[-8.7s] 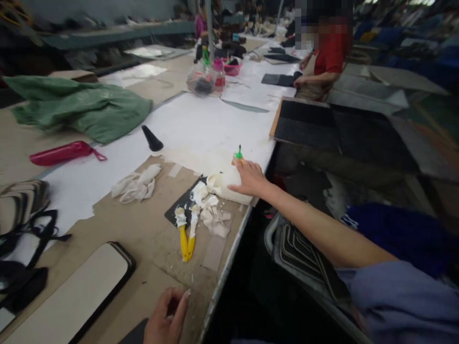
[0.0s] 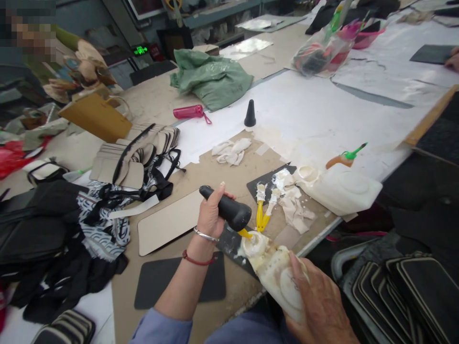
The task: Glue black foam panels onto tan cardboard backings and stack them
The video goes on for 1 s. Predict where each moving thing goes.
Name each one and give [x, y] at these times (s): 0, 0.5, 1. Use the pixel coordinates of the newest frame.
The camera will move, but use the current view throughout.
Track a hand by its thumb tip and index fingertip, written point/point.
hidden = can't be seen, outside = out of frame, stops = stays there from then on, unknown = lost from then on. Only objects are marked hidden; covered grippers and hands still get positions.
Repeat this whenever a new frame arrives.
black cone-shaped cap: [229, 209] [216, 177] [233, 161]
left hand: [226, 183]/[228, 193] [215, 157]/[212, 164] [242, 159]/[234, 156]
right hand: [298, 303]/[292, 258] [298, 293]/[292, 259] [295, 290]/[289, 259]

